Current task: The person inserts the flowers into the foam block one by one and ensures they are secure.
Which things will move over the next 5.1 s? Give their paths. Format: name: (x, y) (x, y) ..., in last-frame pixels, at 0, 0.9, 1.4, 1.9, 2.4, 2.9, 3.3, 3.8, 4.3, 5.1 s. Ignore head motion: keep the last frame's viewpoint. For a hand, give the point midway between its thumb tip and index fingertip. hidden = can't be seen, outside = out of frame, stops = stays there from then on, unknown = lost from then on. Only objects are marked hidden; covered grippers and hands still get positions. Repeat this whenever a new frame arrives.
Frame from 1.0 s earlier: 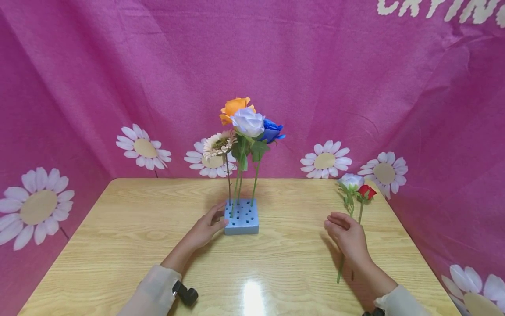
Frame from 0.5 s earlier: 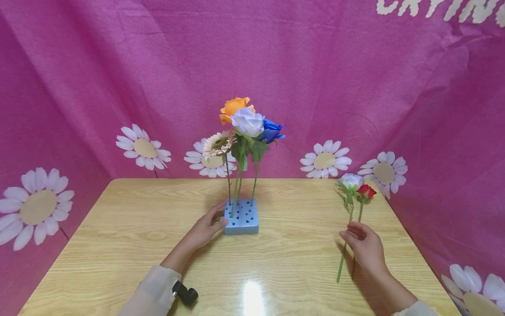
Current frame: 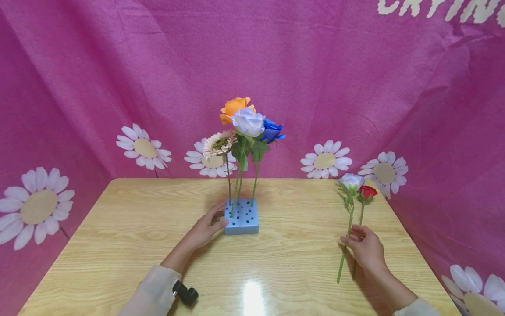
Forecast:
pale lavender rose with leafy stem: (352, 209) (347, 209) (348, 206) (341, 204) (333, 204) (326, 200) (317, 198) (308, 191) (301, 176) (289, 153)
right hand: (346, 228) (343, 226) (340, 223) (333, 216) (324, 214) (317, 215) (309, 215) (299, 213) (290, 206) (276, 191)

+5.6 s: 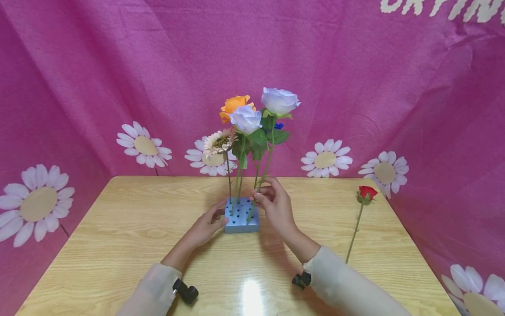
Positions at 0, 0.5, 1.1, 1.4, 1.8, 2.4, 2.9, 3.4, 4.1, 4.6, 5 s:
pale lavender rose with leafy stem: (271, 147) (260, 147) (251, 153) (250, 155) (253, 157) (258, 160) stops
right hand: (259, 187) (249, 184) (245, 187) (245, 190) (244, 192) (246, 194) (255, 196) (270, 201) (296, 207) (314, 212) (335, 216)

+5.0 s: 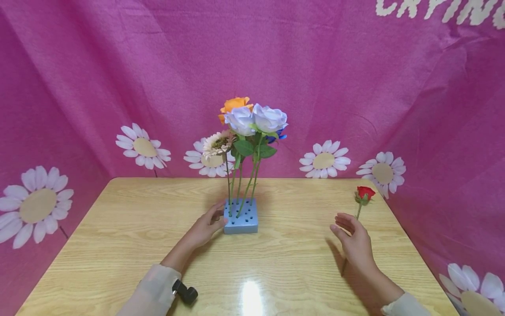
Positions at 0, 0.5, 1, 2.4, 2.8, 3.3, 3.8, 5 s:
red rose with thin stem: (358, 213) (358, 213) (357, 216) (350, 214) (352, 214) (350, 215) (347, 212) (325, 186)
right hand: (333, 216) (349, 224) (352, 228) (349, 230) (347, 229) (340, 226) (336, 224) (314, 214)

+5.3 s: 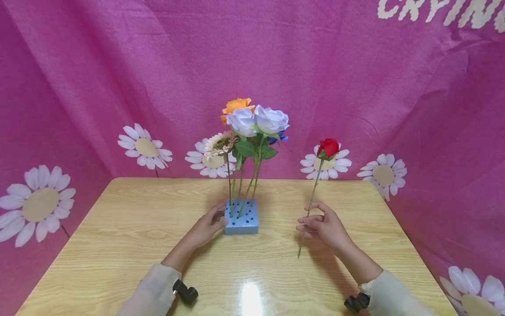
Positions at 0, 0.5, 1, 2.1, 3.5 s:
red rose with thin stem: (316, 181) (298, 173) (286, 165) (275, 161) (269, 171)
right hand: (305, 212) (288, 206) (273, 201) (261, 192) (258, 200)

